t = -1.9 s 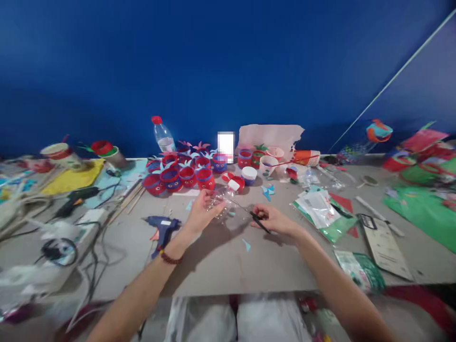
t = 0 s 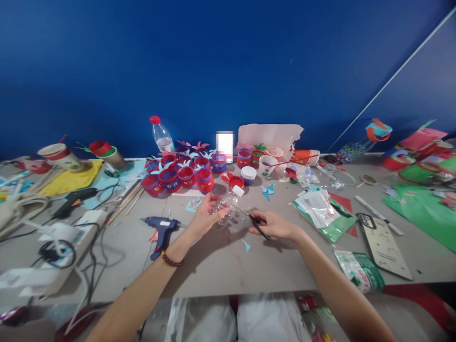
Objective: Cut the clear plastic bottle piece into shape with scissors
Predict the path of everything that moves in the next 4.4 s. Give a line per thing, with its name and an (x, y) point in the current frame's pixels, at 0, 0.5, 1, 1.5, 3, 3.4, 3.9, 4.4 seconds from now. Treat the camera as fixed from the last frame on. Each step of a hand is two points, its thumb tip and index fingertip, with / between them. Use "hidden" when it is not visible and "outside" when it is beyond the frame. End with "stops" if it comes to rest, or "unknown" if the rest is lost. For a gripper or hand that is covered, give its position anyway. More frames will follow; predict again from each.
right hand: (248, 231)/(259, 227) (246, 229)/(258, 227) (246, 229)/(258, 229) (245, 228)/(258, 230) (245, 230)/(256, 233) (244, 229)/(256, 231) (241, 230)/(253, 233) (241, 229)/(252, 235)

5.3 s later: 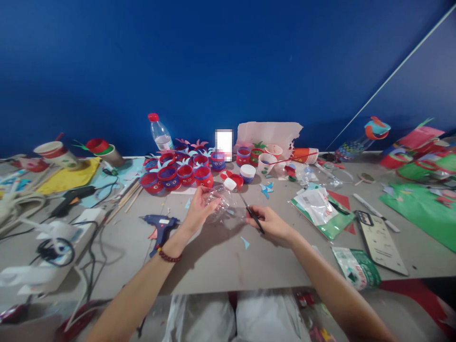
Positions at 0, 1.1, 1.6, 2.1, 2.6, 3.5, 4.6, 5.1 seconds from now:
clear plastic bottle with white cap: (219, 199) (235, 219) stops
black-handled scissors: (250, 211) (261, 197) (262, 199) (262, 199) (262, 200) (262, 196) (260, 199) (259, 199)
left hand: (221, 199)/(211, 193) (241, 228)/(242, 216) (243, 229)/(239, 209) (241, 224)/(239, 210) (236, 217)/(237, 202) (239, 222)/(241, 206) (240, 224)/(242, 209) (238, 221)/(241, 209)
right hand: (243, 222)/(251, 223) (248, 207)/(251, 203) (247, 210)/(251, 205) (247, 209)/(251, 204) (244, 214)/(251, 206) (248, 205)/(253, 204) (243, 209)/(252, 206) (243, 210)/(250, 207)

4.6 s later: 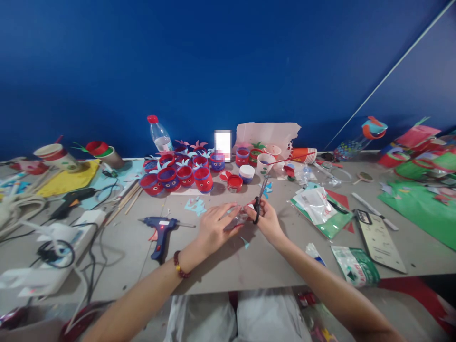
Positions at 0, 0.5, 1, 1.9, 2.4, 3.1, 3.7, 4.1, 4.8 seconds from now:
clear plastic bottle with white cap: (237, 217) (236, 216) (236, 216) (236, 217) (234, 215) (235, 211) (231, 203) (222, 198) (220, 199)
black-handled scissors: (259, 199) (258, 199) (258, 201) (257, 202) (259, 200) (269, 199) (269, 196) (254, 213) (257, 218)
left hand: (240, 224)/(241, 209) (238, 221)/(240, 209) (237, 222)/(243, 211) (238, 223)/(244, 213) (236, 219)/(236, 203) (235, 219)/(234, 200) (232, 212)/(230, 200) (224, 202)/(217, 195) (226, 203)/(218, 195)
right hand: (243, 209)/(251, 206) (242, 210)/(250, 207) (241, 211)/(250, 208) (241, 212)/(248, 210) (242, 209)/(249, 204) (252, 206)/(255, 199) (254, 202)/(257, 199) (252, 223)/(259, 225) (253, 229)/(264, 229)

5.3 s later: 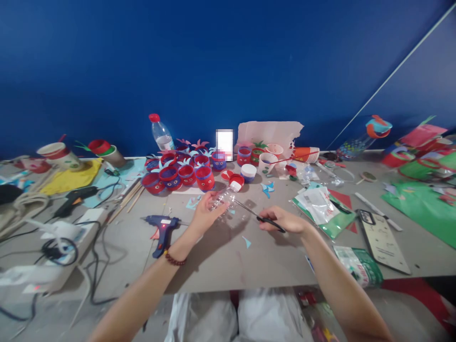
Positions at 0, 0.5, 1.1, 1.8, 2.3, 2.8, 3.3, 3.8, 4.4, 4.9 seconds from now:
black-handled scissors: (260, 218) (259, 218) (258, 217) (251, 217) (245, 216) (253, 217) (252, 216) stops
left hand: (229, 203)/(222, 197) (229, 203)/(221, 198) (229, 203)/(220, 197) (227, 202)/(211, 194) (226, 203)/(212, 195) (227, 204)/(219, 188) (226, 203)/(221, 191) (225, 203)/(219, 190) (224, 199)/(215, 193) (228, 204)/(218, 195)
right hand: (257, 227)/(270, 228) (257, 229)/(268, 228) (254, 227)/(268, 226) (244, 226)/(260, 226) (236, 227)/(256, 228) (248, 230)/(261, 229) (245, 228)/(261, 227) (244, 229)/(261, 228) stops

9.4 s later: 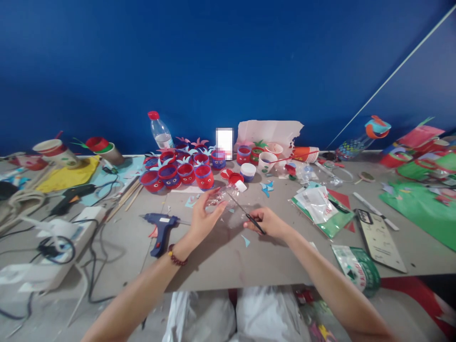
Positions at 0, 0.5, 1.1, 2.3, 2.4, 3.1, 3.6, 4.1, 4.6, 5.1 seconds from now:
left hand: (225, 201)/(220, 192) (225, 203)/(219, 192) (225, 203)/(219, 191) (231, 208)/(222, 193) (230, 208)/(222, 193) (230, 208)/(220, 195) (230, 208)/(218, 194) (230, 208)/(218, 194) (229, 208)/(218, 195) (227, 206)/(217, 193)

